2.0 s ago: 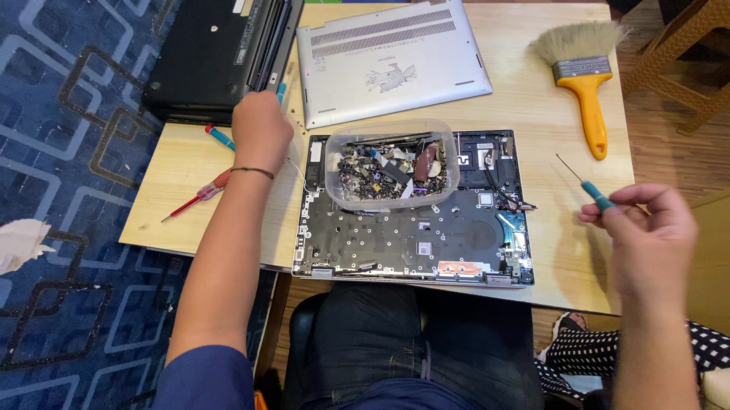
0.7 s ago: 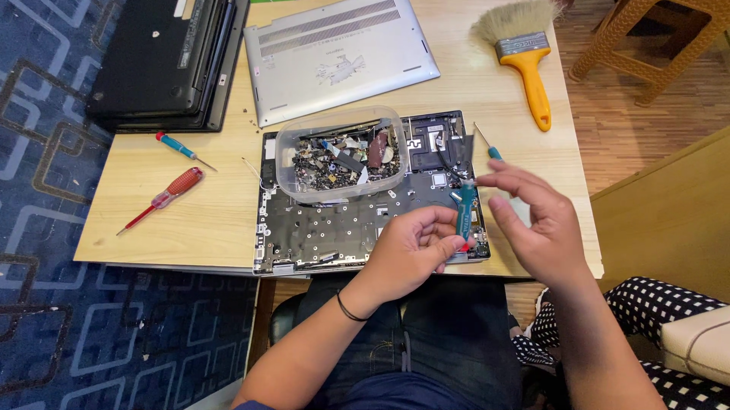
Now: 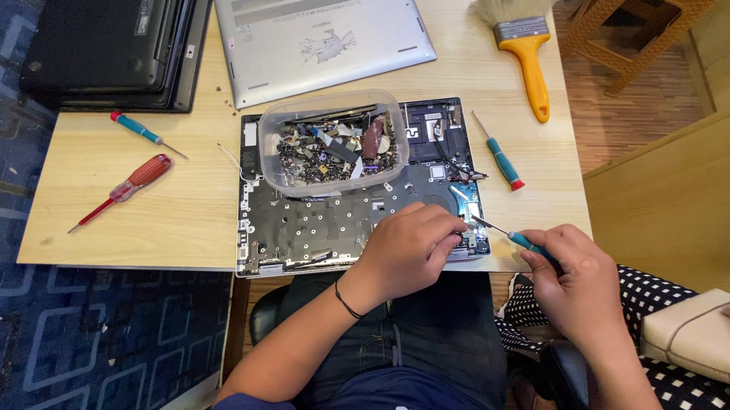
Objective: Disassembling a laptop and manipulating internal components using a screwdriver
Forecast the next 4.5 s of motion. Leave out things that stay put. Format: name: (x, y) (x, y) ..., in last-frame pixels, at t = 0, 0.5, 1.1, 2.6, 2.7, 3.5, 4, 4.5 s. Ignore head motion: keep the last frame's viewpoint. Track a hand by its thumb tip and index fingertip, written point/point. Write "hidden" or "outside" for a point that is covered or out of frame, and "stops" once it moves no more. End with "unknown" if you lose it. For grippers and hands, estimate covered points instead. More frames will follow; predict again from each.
teal screwdriver with red cap: (519, 239) (516, 241) (483, 224) (528, 231) hidden hidden hidden (387, 145)
small metal bracket: hidden hidden hidden (497, 217) (497, 221) (489, 222) (466, 192) (415, 78)
left hand: (454, 238)/(461, 233) (450, 242)/(459, 235) (455, 244)/(459, 239) (451, 243)/(451, 241) (454, 238)/(460, 234) (392, 237)/(386, 246) (309, 154)/(301, 157) (310, 139)/(327, 106)
right hand: (527, 252)/(520, 235) (525, 250)/(518, 240) (488, 228)/(482, 222) (501, 215)/(502, 221) (502, 220)/(502, 222) (493, 229)/(497, 227) (474, 207)/(479, 203) (426, 111)/(455, 96)

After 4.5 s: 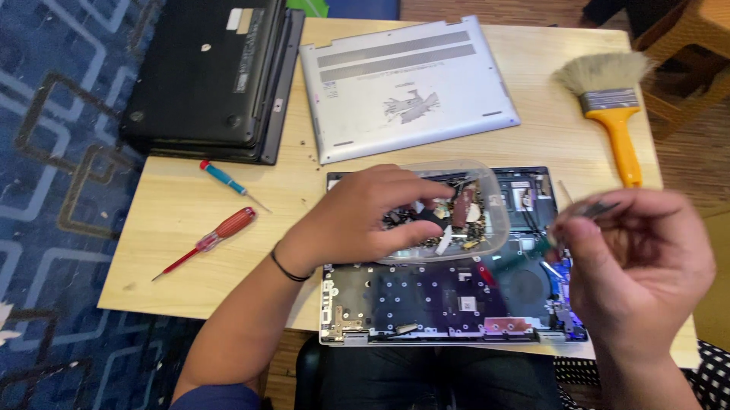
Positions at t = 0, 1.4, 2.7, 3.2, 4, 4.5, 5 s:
teal screwdriver with red cap: (567, 196) hidden (579, 176) (580, 210) (584, 173) (590, 185) (577, 230)
teal screwdriver with red cap: (530, 253) (189, 88) (186, 98) stops
clear plastic tub of parts: (439, 213) (439, 213) (434, 217) (447, 219) (452, 221) (454, 220) (449, 228)
small metal bracket: (598, 208) (211, 64) stops
left hand: (437, 233)/(451, 197) (185, 107)/(180, 80) (388, 175)/(396, 176) (403, 181)/(407, 183) (408, 183)/(410, 179) (378, 189)/(417, 184) (367, 230)/(411, 230)
right hand: (571, 220)/(606, 208) (574, 208)/(556, 185) (569, 176)/(564, 157) (557, 181)/(548, 162) (575, 191)/(586, 122) (583, 191)/(602, 182) (575, 232)/(568, 213)

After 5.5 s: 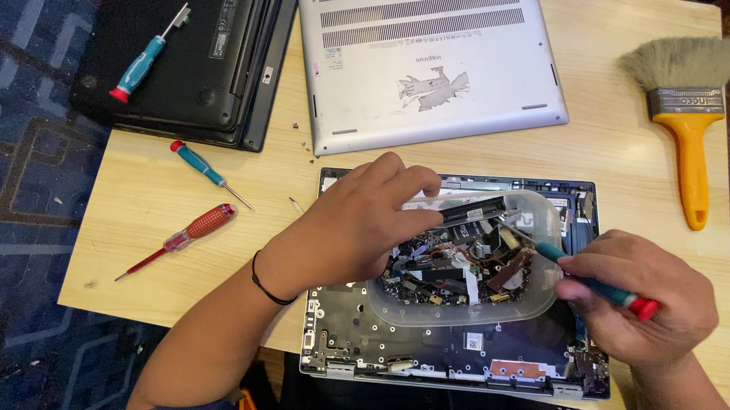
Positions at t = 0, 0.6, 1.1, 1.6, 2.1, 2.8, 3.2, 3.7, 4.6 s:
teal screwdriver with red cap: (576, 266) (582, 289) (588, 296) (568, 292) (564, 290) (582, 299) (579, 297) (613, 304) (629, 341)
left hand: (372, 226)/(426, 221) (370, 223)/(410, 222) (393, 228)/(429, 223) (428, 273)/(431, 282) (425, 286)/(434, 281) (455, 273)/(471, 284) (475, 269)/(470, 283) (437, 262)/(461, 268) (503, 263)/(510, 264)
right hand: (555, 282)/(570, 264) (563, 296)/(566, 281) (570, 309)/(571, 291) (546, 301)/(549, 287) (543, 300)/(545, 291) (555, 299)/(558, 295) (556, 298)/(556, 292) (591, 310)/(587, 293) (642, 382)/(622, 347)

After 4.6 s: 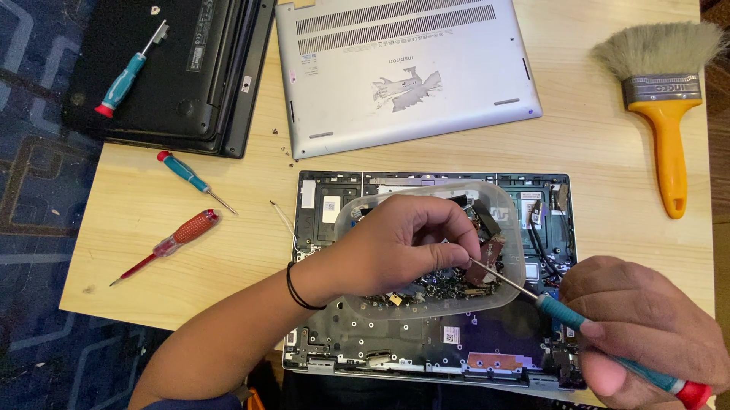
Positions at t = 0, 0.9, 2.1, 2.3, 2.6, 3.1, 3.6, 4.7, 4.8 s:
teal screwdriver with red cap: (587, 328) (592, 288) (694, 342) (694, 347) (692, 350) outside (729, 354) outside outside
left hand: (467, 255)/(474, 256) (475, 243)/(471, 243) (513, 359)/(536, 381) (543, 351)/(549, 366) (572, 357)/(574, 385) (576, 362)/(588, 371) (573, 355)/(584, 360) (575, 362)/(588, 368) (577, 361)/(582, 364)
right hand: (597, 367)/(583, 333) (590, 310)/(585, 277) (716, 356)/(707, 334) (706, 353)/(695, 334) (704, 353)/(694, 338) outside outside outside outside

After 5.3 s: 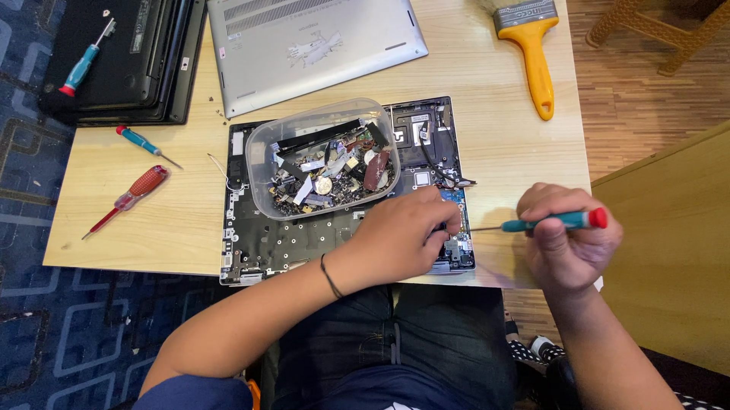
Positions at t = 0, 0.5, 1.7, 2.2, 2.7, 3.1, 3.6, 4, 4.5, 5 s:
teal screwdriver with red cap: (540, 224) (520, 224) (473, 229) (454, 234) (496, 213) (505, 211) (526, 190) (535, 186) (535, 191) (538, 191)
left hand: (440, 236)/(451, 235) (428, 244)/(445, 244) (477, 248)/(465, 225) (468, 233)/(471, 236) (460, 233)/(470, 213) (449, 247)/(453, 239) (444, 247)/(450, 233) (433, 251)/(447, 248) (435, 270)/(448, 257) (436, 265)/(453, 256)
right hand: (547, 225)/(533, 219) (517, 228)/(509, 224) (458, 235)/(478, 214) (467, 236)/(456, 236) (487, 224)/(502, 181) (496, 221)/(514, 176) (523, 185)/(549, 147) (540, 180)/(567, 136) (540, 187)/(563, 137) (543, 186)/(566, 138)

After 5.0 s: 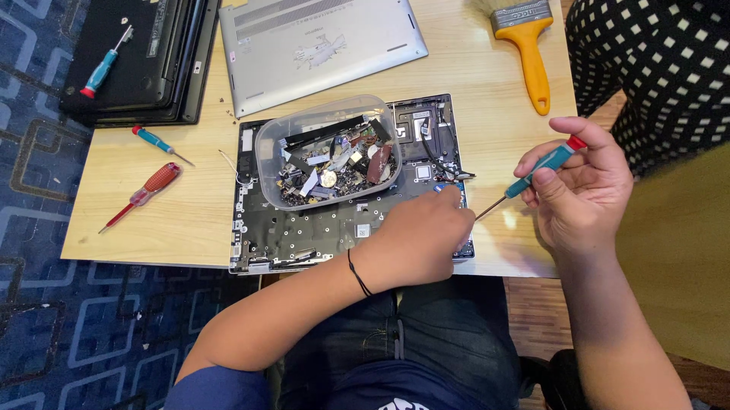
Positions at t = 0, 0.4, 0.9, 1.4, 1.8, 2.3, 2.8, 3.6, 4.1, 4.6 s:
teal screwdriver with red cap: (534, 175) (531, 207) (494, 220) (444, 225) (440, 226) (458, 225) (482, 235) (496, 205) (495, 193) (506, 191)
left hand: (438, 252)/(454, 244) (449, 236)/(452, 227) (444, 224)/(451, 219) (471, 246)/(457, 240) (472, 253)/(455, 236) (445, 240)/(456, 235) (476, 251)/(460, 237) (446, 240)/(446, 237) (449, 254)/(448, 248) (452, 249)/(447, 247)
right hand: (537, 170)/(560, 124) (531, 220)/(546, 168) (484, 238)/(488, 198) (484, 246)/(454, 226) (460, 267)/(446, 227) (475, 248)/(441, 241) (460, 254)/(464, 221) (488, 203)/(497, 163) (488, 179)/(499, 145) (501, 172)/(514, 140)

